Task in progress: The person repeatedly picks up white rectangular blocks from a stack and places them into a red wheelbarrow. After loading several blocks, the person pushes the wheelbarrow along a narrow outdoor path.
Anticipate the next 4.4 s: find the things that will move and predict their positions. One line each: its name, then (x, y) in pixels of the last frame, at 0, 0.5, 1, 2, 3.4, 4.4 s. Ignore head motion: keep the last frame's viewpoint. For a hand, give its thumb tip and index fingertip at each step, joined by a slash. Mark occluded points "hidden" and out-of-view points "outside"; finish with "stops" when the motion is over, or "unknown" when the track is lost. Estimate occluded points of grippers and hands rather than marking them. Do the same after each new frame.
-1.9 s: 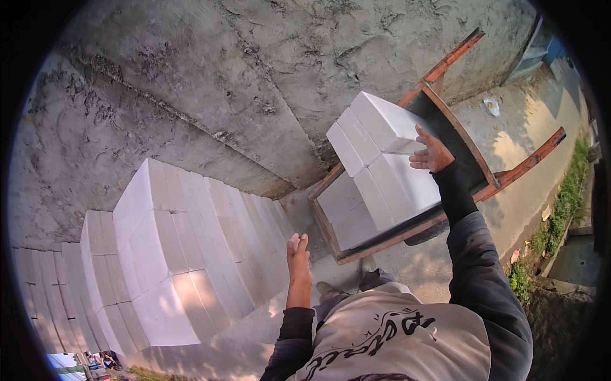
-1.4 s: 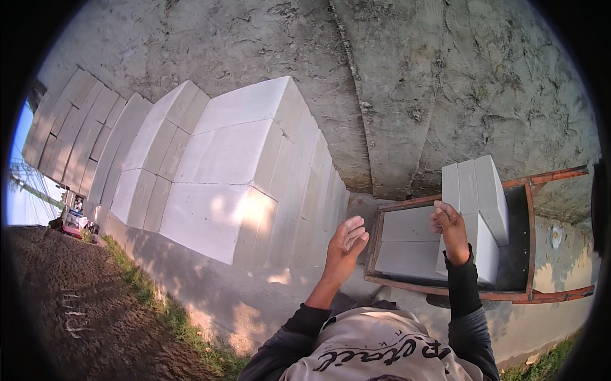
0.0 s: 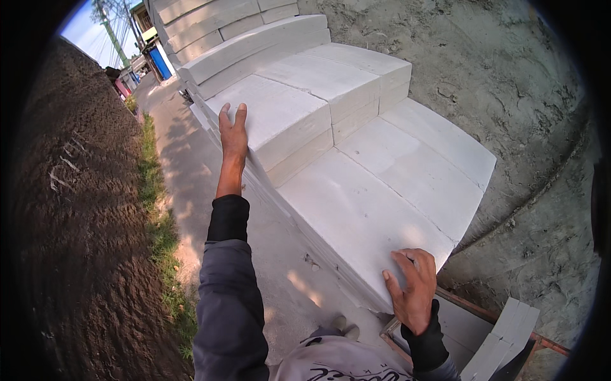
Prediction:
white rectangular block: (253, 48) (253, 48) (258, 43) (213, 55) (219, 86) (465, 300)
left hand: (242, 106)/(227, 106) (214, 90)/(201, 93) (186, 60)/(186, 62) (230, 110)/(226, 96) (182, 88)/(217, 82) (481, 181)/(474, 174)
right hand: (389, 275)/(398, 256) (397, 274)/(406, 257) (421, 273)/(434, 263) (263, 80)/(297, 84) (202, 83)/(245, 88) outside/(453, 358)

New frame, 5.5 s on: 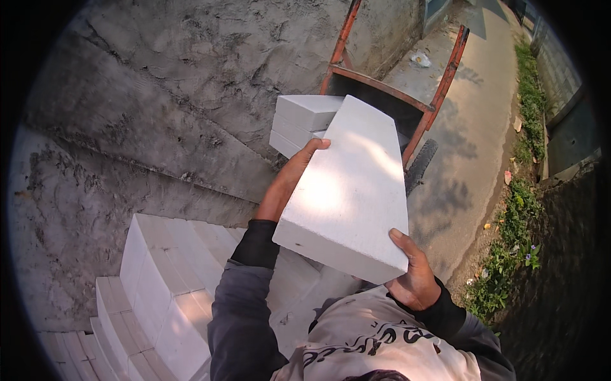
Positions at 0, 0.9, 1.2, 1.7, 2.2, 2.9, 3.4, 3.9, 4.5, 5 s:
white rectangular block: (351, 186) (356, 139) (350, 137) stops
white rectangular block: (102, 345) (102, 345) (102, 345) (102, 345) (102, 345) (102, 345) (102, 345) (102, 345) (125, 378) (124, 372)
left hand: (334, 140)/(334, 150) (281, 218)/(295, 219) (288, 248)/(298, 248) (241, 307)/(237, 290) outside outside outside outside outside outside
right hand: (398, 231)/(375, 225) (368, 144)/(363, 148) (360, 170)/(363, 175) (311, 248)/(313, 250) (209, 335)/(197, 323) (210, 329)/(198, 323) (208, 327)/(199, 322) (198, 331)/(195, 319) (204, 338)/(195, 329) (212, 324)/(203, 308)

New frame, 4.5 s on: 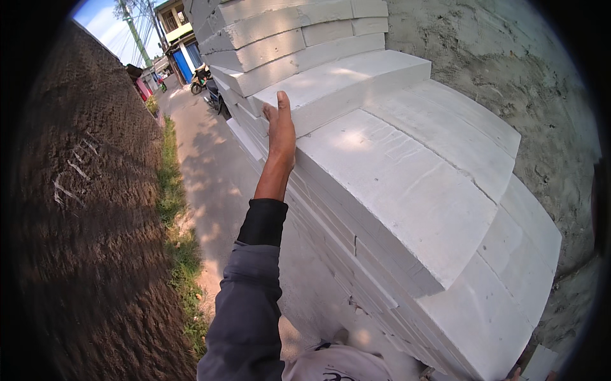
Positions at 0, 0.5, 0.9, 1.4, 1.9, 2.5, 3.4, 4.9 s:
white rectangular block: (339, 88) (350, 91) (396, 119) (466, 144) (451, 139) (460, 132) (478, 141) (509, 240)
left hand: (285, 95)/(268, 108) (264, 92)/(259, 102) (325, 130)/(325, 138) (440, 167)/(406, 141) (436, 171)/(408, 143) (456, 183)/(425, 149) (517, 177)/(448, 171) (414, 71)/(377, 78)
right hand: (506, 379)/(517, 374) (509, 380)/(520, 371) (508, 378)/(520, 369) (543, 295)/(545, 278) (502, 198)/(492, 153) (497, 138)/(504, 128) (504, 145)/(510, 143) (565, 290)/(554, 281)

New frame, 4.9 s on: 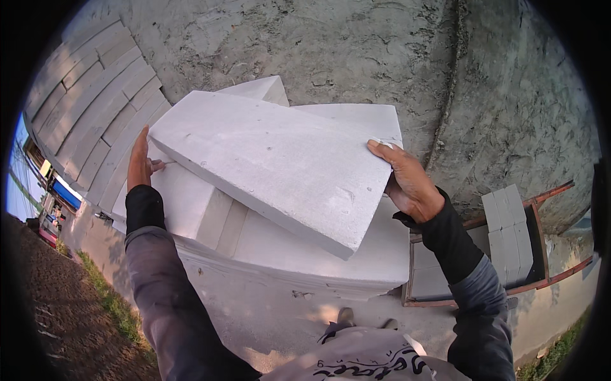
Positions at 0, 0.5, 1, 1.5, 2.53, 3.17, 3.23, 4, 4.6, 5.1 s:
white rectangular block: (277, 164) (269, 170) (401, 173) (521, 204) (521, 209) (520, 210) (519, 209) (510, 206) (526, 206) (514, 200)
left hand: (149, 123)/(145, 140) (151, 123)/(161, 132) (227, 69)/(217, 86) (459, 130)/(428, 129) (482, 175)/(461, 173) (524, 213)/(503, 202) (526, 213)/(506, 200) (516, 215)/(508, 209) (474, 247)/(467, 245) (462, 246)/(454, 236)
right hand: (373, 142)/(368, 147) (372, 142)/(368, 146) (499, 178)/(487, 183) (549, 213)/(542, 214) (545, 240)/(546, 238) (533, 245)/(532, 240) (532, 242)/(530, 238) (523, 220)/(517, 223) (523, 205)/(523, 207) (525, 201)/(532, 194)

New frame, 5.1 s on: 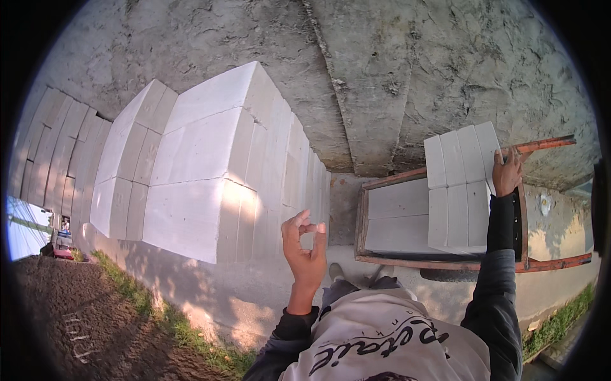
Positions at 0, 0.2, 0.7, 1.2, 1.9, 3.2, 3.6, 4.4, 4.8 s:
white rectangular block: (109, 207) (109, 207) (109, 207) (109, 207) (109, 207) (109, 219) (119, 208) (117, 203) (123, 219)
left hand: (319, 227)/(307, 214) (238, 263)/(218, 252) (158, 254)/(152, 255) (121, 222)/(106, 227) (133, 231)/(108, 225) (128, 246)/(131, 240) (121, 244)/(130, 237) (107, 232)/(120, 228) (112, 249)/(125, 242)
right hand: (494, 153)/(507, 145) (418, 141)/(426, 125) (213, 238)/(208, 210) (211, 237)/(203, 215) (215, 232)/(205, 215) (100, 214)/(100, 200) (108, 210)/(111, 183) (112, 215)/(141, 201) (117, 231)/(145, 213)

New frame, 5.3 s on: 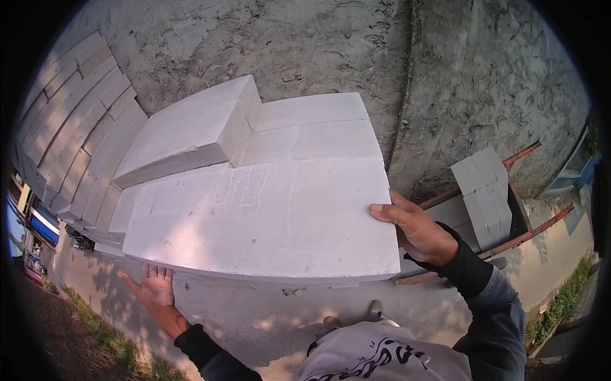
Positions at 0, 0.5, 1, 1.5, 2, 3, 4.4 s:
white rectangular block: (263, 219) (302, 226) (434, 238) (493, 227) (502, 213) (504, 200) (515, 205)
left hand: (120, 273)/(150, 262) (192, 233)/(162, 222) (296, 235)/(251, 218) (418, 200)/(390, 192) (459, 175)/(441, 172) (497, 191)/(478, 192) (492, 216)/(480, 213)
right hand: (372, 209)/(372, 197) (396, 234)/(395, 206) (500, 249)/(477, 220) (530, 246)/(517, 248) (533, 237)/(523, 242) (518, 208)/(518, 207) (519, 202)/(513, 204)

